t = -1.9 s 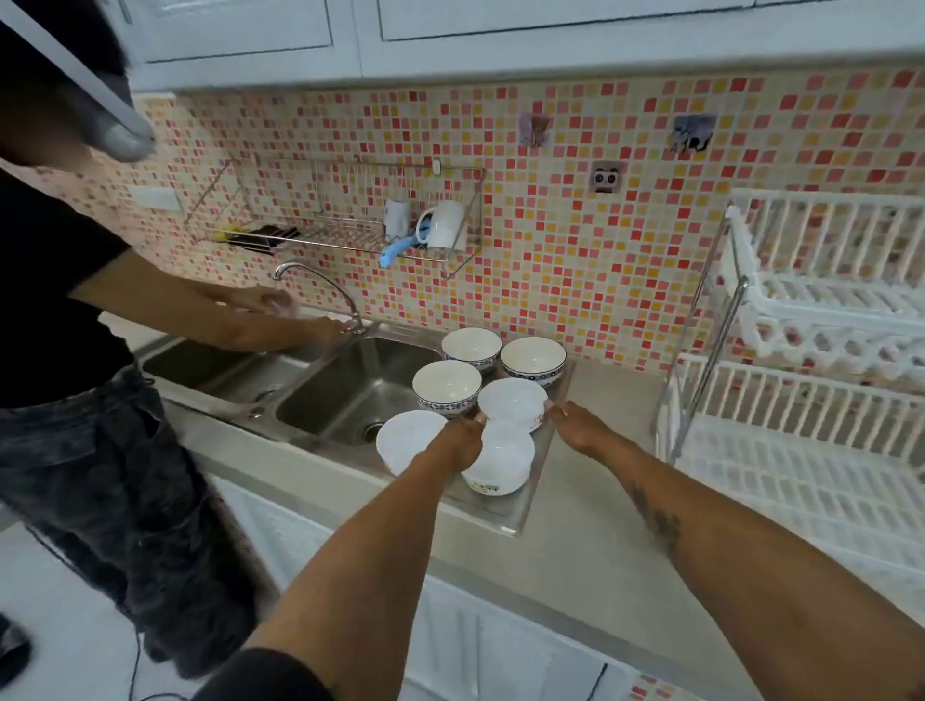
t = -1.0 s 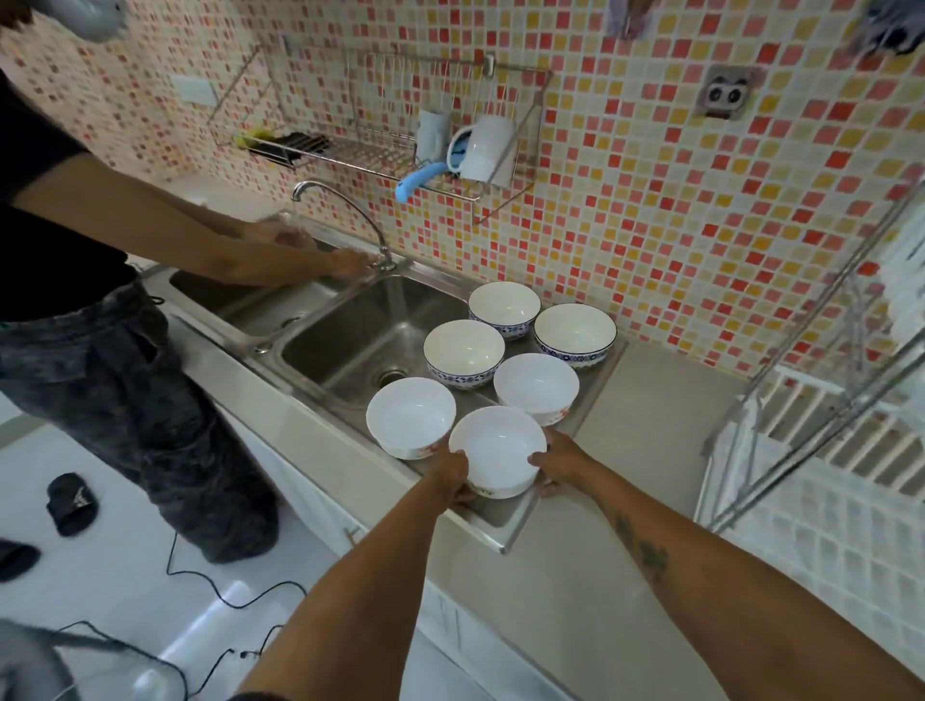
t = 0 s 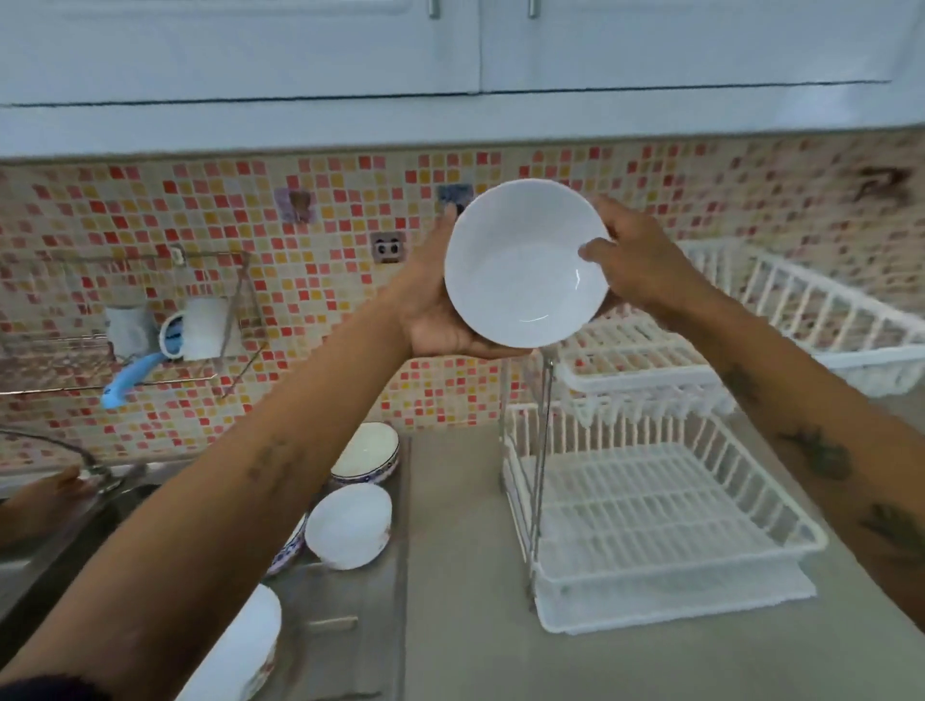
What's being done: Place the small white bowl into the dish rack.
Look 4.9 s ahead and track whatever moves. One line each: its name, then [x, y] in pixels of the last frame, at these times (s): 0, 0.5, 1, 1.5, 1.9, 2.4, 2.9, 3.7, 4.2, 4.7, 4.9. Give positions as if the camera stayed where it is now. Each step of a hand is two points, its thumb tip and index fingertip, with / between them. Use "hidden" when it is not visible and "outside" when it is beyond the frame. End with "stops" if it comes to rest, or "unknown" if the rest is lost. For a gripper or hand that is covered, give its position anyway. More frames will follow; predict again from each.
small white bowl with cartoon print: [526, 263] [759, 229] [767, 313] [761, 329] [767, 334] stops
small white bowl with cartoon print: [236, 648] [236, 648] [236, 648] [236, 648] [236, 648] [236, 648] [227, 634] [711, 211] [821, 231] [785, 283] [780, 299]
left hand: [481, 217]/[530, 254] [781, 253]/[710, 214] [737, 354]/[715, 287] [703, 357]/[678, 331] [519, 280]/[509, 290] [114, 572]/[132, 601] [172, 644]/[185, 643] unknown
right hand: [584, 244]/[560, 199] [776, 162]/[752, 223] [780, 270]/[793, 292] [782, 278]/[791, 303] [495, 195]/[492, 228] [222, 555]/[234, 570] [281, 621]/[284, 583] [790, 233]/[799, 140] [920, 157]/[818, 221] [789, 244]/[778, 254] [782, 270]/[768, 272]

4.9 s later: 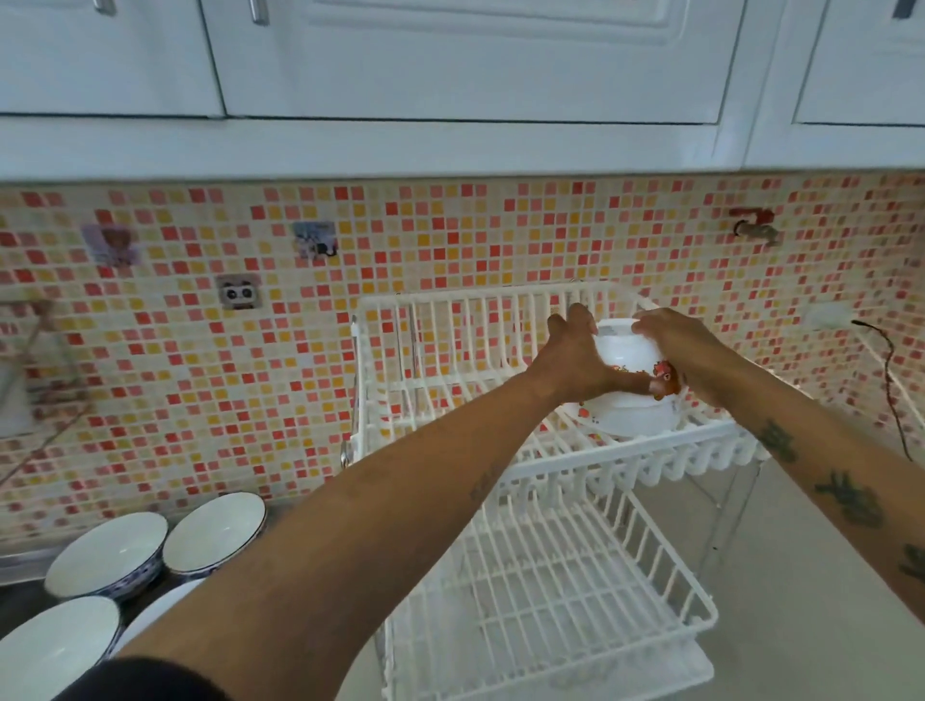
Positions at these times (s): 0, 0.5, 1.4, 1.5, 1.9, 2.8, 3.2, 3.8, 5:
small white bowl with cartoon print: [629, 356] [606, 381] [606, 381] [606, 381] [606, 381] [606, 381] [606, 381] [606, 381] hidden
small white bowl with cartoon print: [156, 613] [156, 613] [156, 613] [156, 613] [163, 645] [75, 317] [393, 235] [632, 265] [603, 374]
right hand: [636, 321]/[625, 322] [603, 271]/[603, 277] [169, 566]/[185, 590] [182, 570]/[211, 568] [217, 621]/[228, 592] [210, 323]/[214, 273] [501, 236]/[509, 180] [689, 207]/[650, 285] [613, 254]/[614, 262]

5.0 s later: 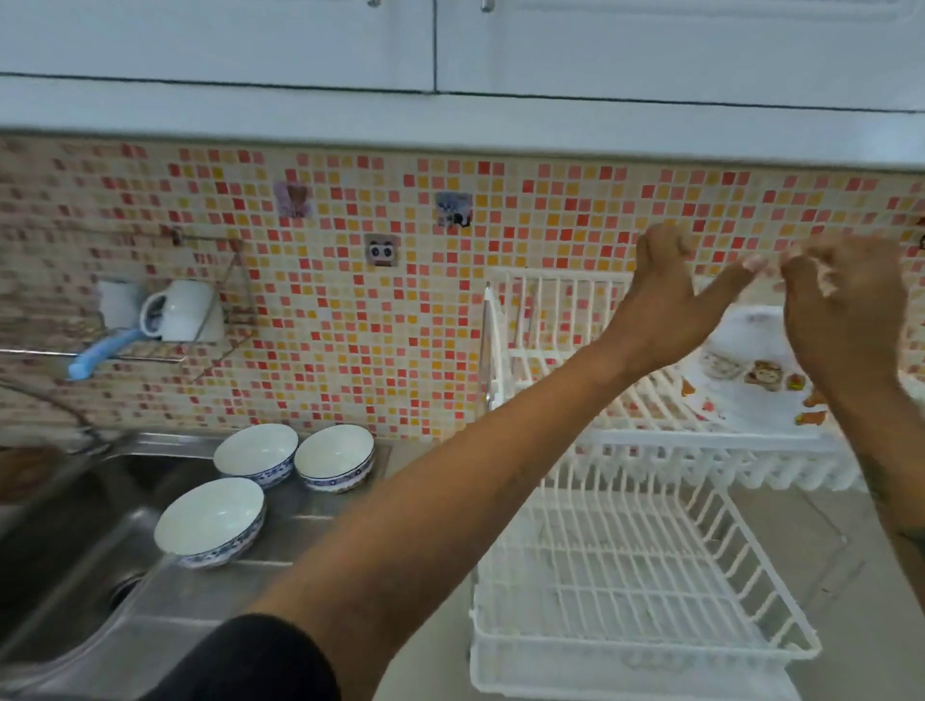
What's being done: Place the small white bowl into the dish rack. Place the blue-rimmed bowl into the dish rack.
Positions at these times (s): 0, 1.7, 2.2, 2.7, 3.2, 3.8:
blue-rimmed patterned bowl: [211, 522] [225, 522] [305, 373] [551, 231] [618, 311] [596, 376]
left hand: [773, 252]/[700, 251] [171, 532]/[180, 527] [236, 354]/[264, 353] [456, 178]/[543, 225] [642, 313]/[587, 279] [613, 417]/[579, 321]
right hand: [787, 246]/[782, 256] [258, 522]/[257, 510] [346, 385]/[351, 346] [627, 269]/[620, 167] [684, 247]/[633, 322] [613, 339]/[622, 353]

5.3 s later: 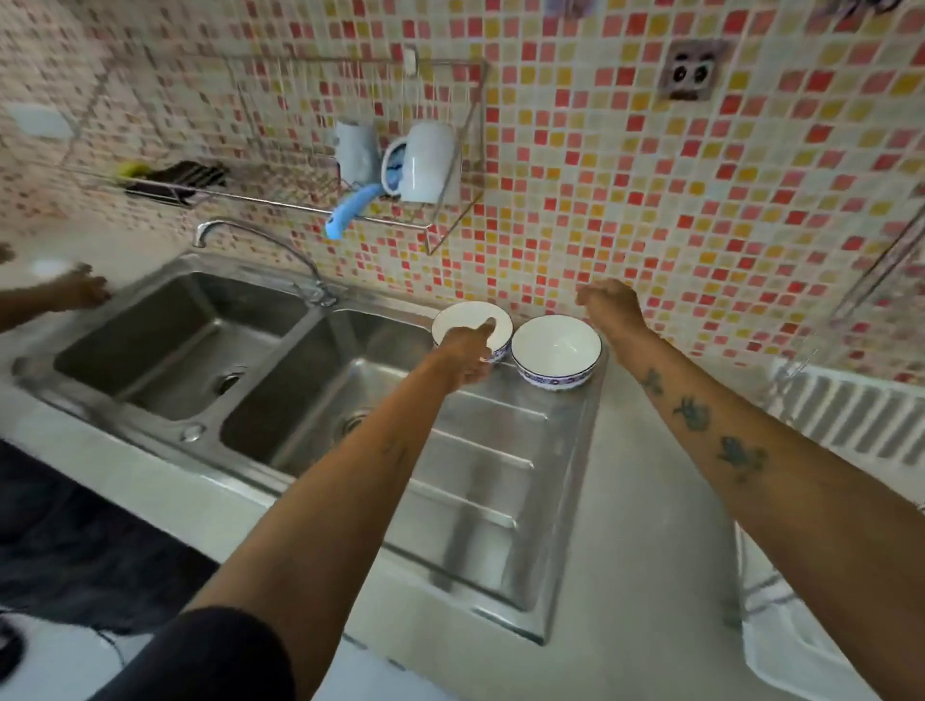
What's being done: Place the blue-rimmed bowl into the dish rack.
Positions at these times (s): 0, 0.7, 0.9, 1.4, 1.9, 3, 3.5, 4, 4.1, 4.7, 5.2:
blue-rimmed patterned bowl: [555, 351] [555, 353] [563, 357] [742, 184] hidden outside outside outside stops
left hand: [495, 321]/[489, 342] [536, 368]/[521, 349] [550, 374]/[533, 355] unknown
right hand: [577, 297]/[578, 303] [570, 377]/[590, 356] [576, 381]/[603, 361] [829, 261]/outside unknown

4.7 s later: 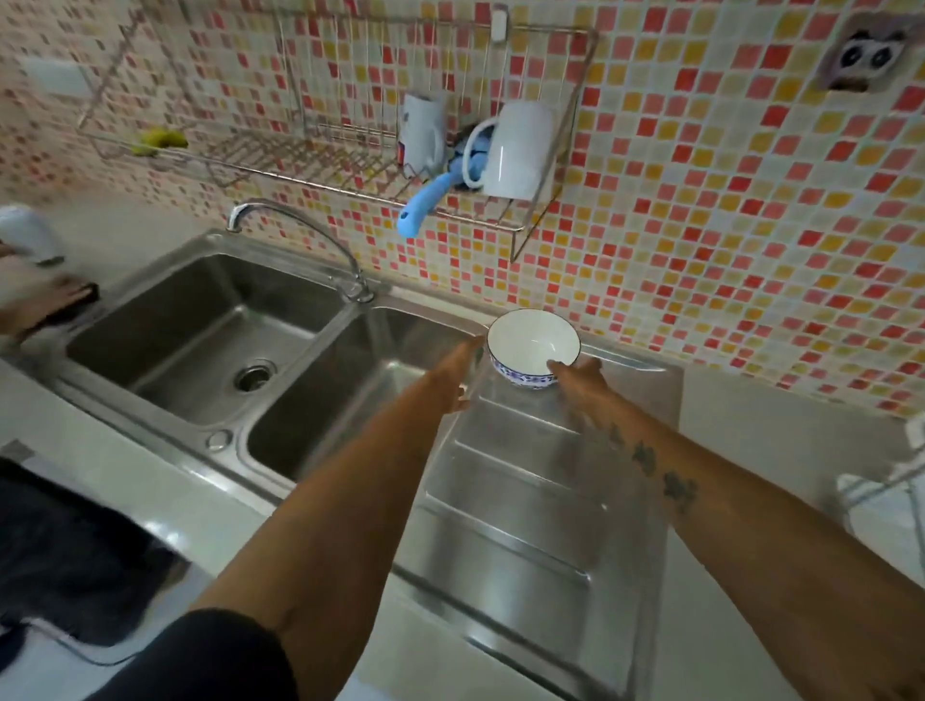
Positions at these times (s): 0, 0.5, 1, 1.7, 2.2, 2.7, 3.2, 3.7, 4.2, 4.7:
blue-rimmed patterned bowl: [532, 347] [534, 354] [604, 382] hidden hidden hidden hidden hidden hidden hidden
left hand: [489, 339]/[482, 359] [521, 340]/[505, 357] [605, 377]/[575, 357] unknown
right hand: [546, 361]/[581, 363] [548, 374]/[569, 354] [629, 402]/[653, 373] unknown

